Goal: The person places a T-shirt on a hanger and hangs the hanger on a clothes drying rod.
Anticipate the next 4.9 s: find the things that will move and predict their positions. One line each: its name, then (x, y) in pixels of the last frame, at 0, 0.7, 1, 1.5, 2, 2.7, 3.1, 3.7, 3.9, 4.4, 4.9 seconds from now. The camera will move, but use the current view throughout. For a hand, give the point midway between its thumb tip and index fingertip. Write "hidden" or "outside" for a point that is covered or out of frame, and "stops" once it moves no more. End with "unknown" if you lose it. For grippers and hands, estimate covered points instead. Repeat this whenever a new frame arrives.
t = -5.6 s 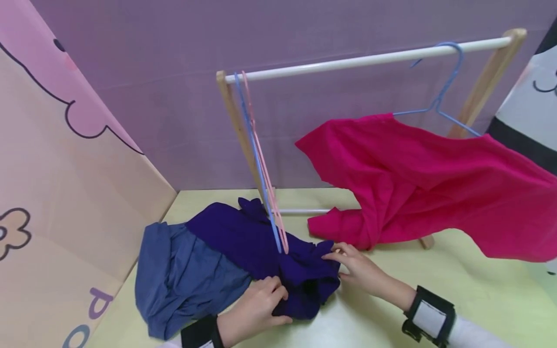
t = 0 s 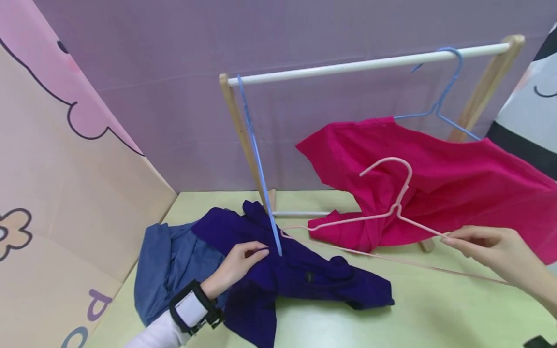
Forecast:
dark purple T-shirt: (278, 266) (278, 265) (277, 266) (277, 275) (281, 279) (295, 274) (296, 270) (292, 268) (290, 266) (288, 269) (292, 272)
pink wire hanger: (396, 215) (412, 223) (405, 229) (378, 242) (336, 253) (306, 250) (299, 246) (292, 244) (288, 242) (279, 244) (296, 254)
left hand: (270, 251) (268, 250) (271, 251) (279, 267) (290, 268) (299, 258) (293, 254) (287, 252) (282, 248) (274, 252) (288, 262)
right hand: (447, 242) (464, 251) (458, 256) (426, 262) (385, 268) (351, 266) (355, 283) (362, 290) (373, 291) (396, 284) (375, 279)

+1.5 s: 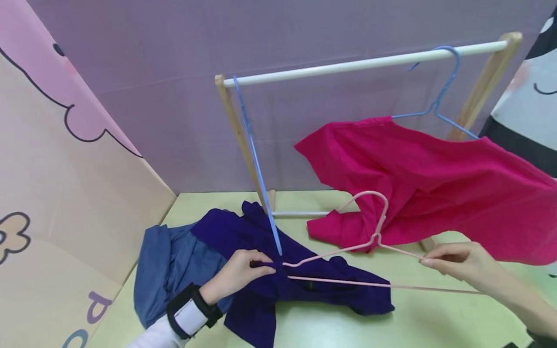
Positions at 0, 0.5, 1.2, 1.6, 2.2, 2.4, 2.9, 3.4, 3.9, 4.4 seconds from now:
dark purple T-shirt: (275, 276) (279, 280) (294, 274) (294, 271) (291, 269) (288, 267) (286, 270) (290, 273) (296, 274) (301, 274)
pink wire hanger: (377, 242) (335, 254) (305, 250) (298, 247) (291, 245) (287, 243) (278, 245) (295, 255) (302, 258) (308, 258)
left hand: (277, 268) (289, 269) (298, 259) (292, 255) (286, 253) (280, 249) (272, 253) (287, 263) (294, 263) (300, 265)
right hand: (425, 262) (383, 269) (349, 266) (353, 284) (360, 290) (372, 291) (394, 284) (373, 279) (355, 276) (369, 289)

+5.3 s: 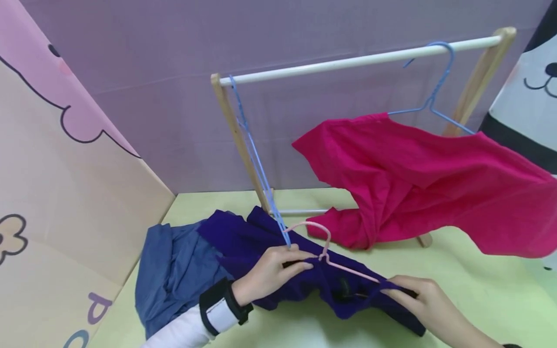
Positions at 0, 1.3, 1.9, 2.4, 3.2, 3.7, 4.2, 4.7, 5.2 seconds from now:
dark purple T-shirt: (315, 274) (386, 245) (397, 220) (398, 211) (389, 184) (386, 197) stops
pink wire hanger: (326, 255) (404, 179) (411, 136) (422, 124) (399, 85) (387, 106) stops
left hand: (313, 262) (279, 238) (269, 235) (262, 231) (273, 247) (271, 253) (271, 256) (264, 257) (231, 251)
right hand: (384, 291) (478, 217) (489, 175) (505, 158) (462, 132) (447, 146) (443, 150) (450, 144) (437, 183)

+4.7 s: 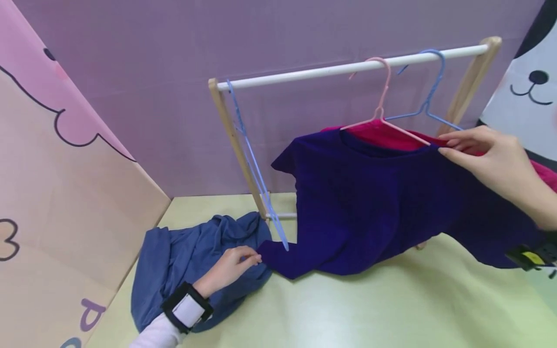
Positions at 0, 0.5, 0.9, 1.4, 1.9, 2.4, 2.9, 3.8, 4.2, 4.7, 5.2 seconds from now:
gray-blue T-shirt: (191, 263) (191, 263) (191, 263) (204, 261) (204, 261) (205, 260) (216, 253) (266, 283) (269, 284) (265, 282) (244, 261)
left hand: (262, 259) (229, 254) (213, 268) (216, 289) (214, 292) (200, 263) (203, 225) (273, 235) (289, 239) (290, 238) (286, 275)
right hand: (441, 147) (430, 185) (408, 227) (403, 249) (407, 254) (408, 255) (408, 255) (352, 267) (311, 265) (300, 260) (303, 250)

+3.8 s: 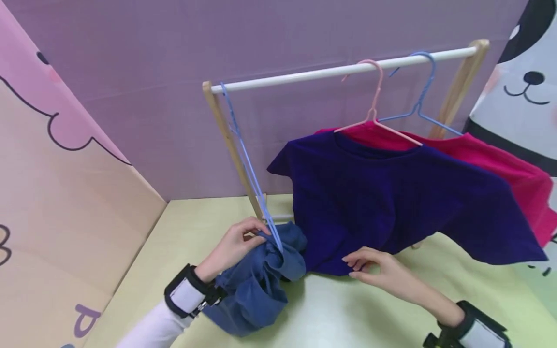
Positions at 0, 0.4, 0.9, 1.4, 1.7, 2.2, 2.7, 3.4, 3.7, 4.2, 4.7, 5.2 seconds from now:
gray-blue T-shirt: (257, 285) (262, 287) (259, 284) (238, 264) (248, 269) (254, 261) (262, 256) (299, 270) (300, 271) (285, 280) (278, 287) (275, 288)
blue wire hanger: (248, 169) (248, 169) (248, 169) (248, 169) (248, 169) (248, 169) (248, 169) (248, 169) (248, 169) (248, 169) (248, 169) (253, 157)
left hand: (268, 236) (285, 240) (286, 239) (283, 276) (291, 301) (272, 286) (254, 264) (251, 244) (255, 242) (265, 249) (264, 252) (263, 254)
right hand: (348, 267) (307, 266) (297, 260) (300, 251) (299, 250) (310, 252) (320, 263) (369, 239) (373, 239) (336, 228) (268, 200) (265, 185)

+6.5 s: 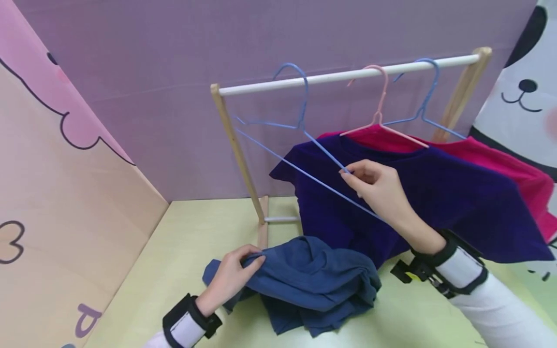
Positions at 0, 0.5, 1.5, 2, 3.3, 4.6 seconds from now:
blue wire hanger: (300, 131) (342, 164) (390, 221) (383, 225) (326, 239) (283, 244)
left hand: (266, 255) (263, 251) (250, 236) (256, 245) (273, 254) (279, 248)
right hand: (343, 174) (391, 210) (458, 247) (450, 249) (381, 261) (335, 268)

